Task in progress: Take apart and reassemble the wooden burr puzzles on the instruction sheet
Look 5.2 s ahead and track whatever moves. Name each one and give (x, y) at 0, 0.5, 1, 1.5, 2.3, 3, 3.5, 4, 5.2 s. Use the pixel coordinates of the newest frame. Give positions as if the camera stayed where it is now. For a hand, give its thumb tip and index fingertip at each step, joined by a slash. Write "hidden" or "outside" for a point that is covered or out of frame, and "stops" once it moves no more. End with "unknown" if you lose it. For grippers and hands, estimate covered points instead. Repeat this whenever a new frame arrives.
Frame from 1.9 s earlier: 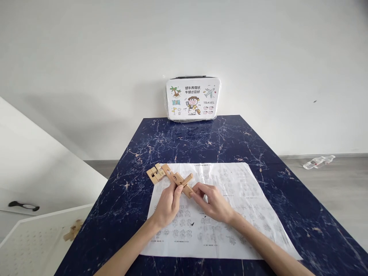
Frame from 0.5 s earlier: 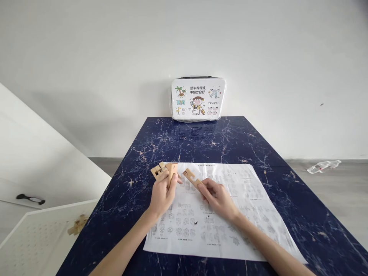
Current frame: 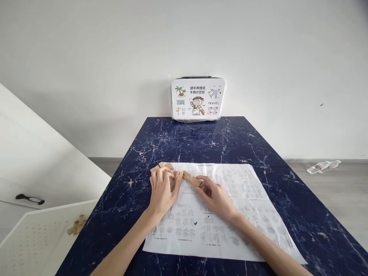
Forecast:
flat wooden piece with closed slot: (175, 176) (177, 184) (174, 176) stops
flat wooden piece with side notch: (191, 179) (185, 182) (184, 175) stops
notched wooden block marked 1: (154, 170) (154, 170) (154, 170) (154, 170) (154, 170) (154, 170) (154, 170) (161, 176) (156, 172)
left hand: (179, 178)/(175, 178) (188, 194)/(182, 170) (187, 191)/(186, 190) (194, 203)/(191, 209) (194, 202)/(189, 209) (194, 202)/(190, 209) (194, 201)/(189, 209) (166, 171)/(165, 170) (166, 170)/(157, 160)
right hand: (197, 188)/(196, 180) (198, 194)/(189, 184) (197, 195)/(188, 190) (198, 197)/(193, 200) stops

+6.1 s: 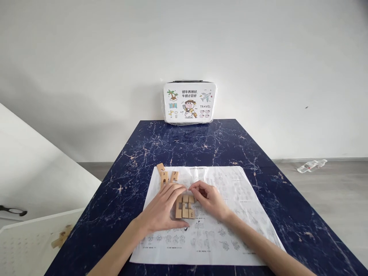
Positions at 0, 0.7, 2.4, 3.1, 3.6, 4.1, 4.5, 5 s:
notched wooden block marked 1: (179, 208) (178, 197) (185, 201) (186, 202) (187, 205) (179, 191) (177, 188) (177, 189)
notched wooden block marked 2: (185, 207) (186, 210) (186, 210) (186, 210) (186, 210) (186, 210) (187, 206) (195, 194)
notched wooden block marked 3: (191, 207) (191, 204) (188, 198) (187, 197) (187, 199) (178, 187) stops
left hand: (190, 228)/(190, 191) (184, 213)/(181, 185) (191, 214)/(188, 187) (191, 216)/(189, 188) (191, 221)/(191, 193) (185, 205)/(180, 180) (182, 199)/(177, 177) (183, 201)/(178, 179)
right hand: (192, 188)/(190, 193) (190, 217)/(188, 193) (191, 197)/(191, 200) (190, 200)/(191, 201) (190, 199)/(194, 207) (188, 203)/(191, 196) (183, 217)/(179, 193) (188, 199)/(193, 194)

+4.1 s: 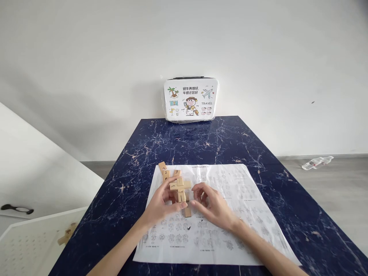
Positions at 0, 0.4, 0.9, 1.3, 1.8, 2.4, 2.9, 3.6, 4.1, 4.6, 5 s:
notched wooden block marked 1: (181, 190) (179, 187) (180, 188) (181, 189) (185, 193) (185, 193) (186, 196) (186, 196) (186, 197) (189, 201) (192, 202)
notched wooden block marked 2: (187, 211) (189, 206) (198, 194) (198, 192) (197, 197) (193, 200) (194, 200) (194, 202) (194, 203) (193, 206) (191, 207)
notched wooden block marked 3: (180, 186) (177, 182) (179, 183) (181, 184) (185, 188) (185, 188) (186, 191) (186, 191) (186, 192) (190, 199) (192, 200)
left hand: (187, 204)/(182, 179) (184, 198)/(179, 176) (186, 200)/(179, 178) (188, 200)/(181, 178) (191, 207)/(185, 181) (191, 208)/(186, 181) (192, 211)/(188, 184) (192, 212)/(189, 186) (193, 211)/(190, 186) (193, 216)/(194, 190) (194, 218)/(195, 193)
right hand: (191, 202)/(193, 194) (186, 216)/(181, 192) (190, 198)/(196, 193) (195, 190)/(191, 188) (195, 192)/(190, 189) (197, 196)/(192, 201) (191, 209)/(185, 196) (192, 210)/(184, 194) (191, 208)/(183, 196) (189, 212)/(184, 201) (189, 218)/(188, 201)

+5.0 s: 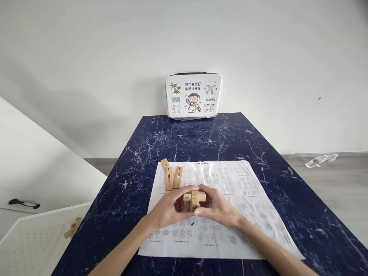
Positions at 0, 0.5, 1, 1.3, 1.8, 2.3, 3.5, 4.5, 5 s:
notched wooden block marked 1: (194, 198) (193, 195) (192, 195) (192, 195) (193, 198) (211, 168) (233, 169) stops
notched wooden block marked 2: (195, 202) (193, 202) (192, 200) (192, 199) (193, 203) (213, 171) (234, 170) stops
notched wooden block marked 3: (194, 196) (193, 192) (192, 191) (192, 191) (189, 197) (213, 169) (233, 168) stops
left hand: (197, 214)/(198, 189) (198, 215)/(196, 185) (196, 212)/(194, 184) (197, 213)/(194, 185) (197, 214)/(197, 186) (192, 201)/(185, 170) (194, 209)/(189, 215) (186, 193)/(182, 188) (182, 186)/(173, 166)
right hand: (192, 213)/(190, 197) (198, 197)/(190, 190) (197, 195)/(196, 190) (197, 195)/(194, 190) (198, 194)/(206, 206) (218, 170)/(214, 185) (191, 197)/(194, 206) stops

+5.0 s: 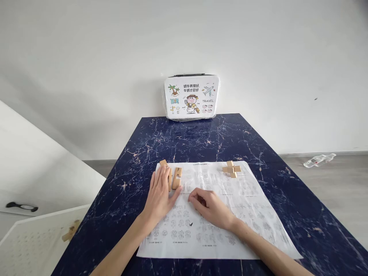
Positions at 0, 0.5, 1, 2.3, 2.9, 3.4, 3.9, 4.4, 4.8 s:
flat wooden piece with closed slot: (169, 179) (173, 178) (183, 180) (176, 188) (175, 183) (174, 185) (173, 180) (174, 178) (181, 179)
flat wooden piece with side notch: (177, 178) (177, 181) (186, 182) (191, 188) (192, 188) (192, 191) (191, 193) (193, 188) (193, 185)
flat wooden piece with side notch: (163, 164) (171, 166) (183, 173) (189, 180) stops
left hand: (181, 187)/(172, 167) (181, 188)/(176, 169) (184, 191)/(185, 174) (185, 189)/(176, 196) (174, 178)/(172, 190) (175, 176)/(176, 184) (172, 175)/(178, 177) (174, 176)/(177, 169) (181, 184)/(180, 169)
right hand: (191, 199)/(191, 206) (191, 199)/(191, 206) (191, 199)/(192, 206) (197, 190)/(194, 189) (203, 190)/(198, 182) (197, 193)/(194, 186) (195, 195)/(194, 196) (196, 190)/(194, 195) (200, 185)/(194, 188)

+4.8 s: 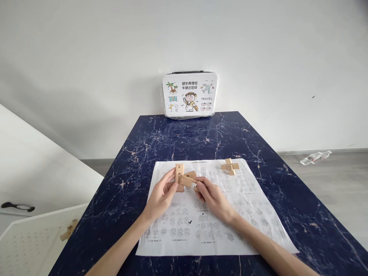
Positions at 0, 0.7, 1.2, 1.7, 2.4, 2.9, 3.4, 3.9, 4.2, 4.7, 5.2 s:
flat wooden piece with closed slot: (179, 177) (181, 177) (181, 176) (183, 177) (182, 184) (182, 187) (184, 188) (186, 190) (187, 193) stops
flat wooden piece with side notch: (191, 182) (192, 183) (191, 182) (191, 183) (189, 187) (190, 190) (190, 190) (190, 192) (191, 192) (187, 192) (187, 191)
left hand: (179, 182)/(178, 167) (180, 189)/(181, 168) (181, 191)/(180, 169) (183, 192)/(186, 171) (176, 181)/(186, 171) (179, 188)/(185, 176) (181, 187)/(187, 176) (185, 190)/(190, 178) (187, 193)/(191, 183) stops
right hand: (199, 183)/(193, 186) (198, 184)/(193, 187) (199, 184)/(193, 186) (198, 184)/(193, 188) (196, 183)/(198, 197) (195, 187)/(201, 200) (195, 187)/(200, 199) (195, 187)/(199, 200) (195, 188)/(202, 201) (194, 187)/(196, 200) (194, 186)/(196, 200)

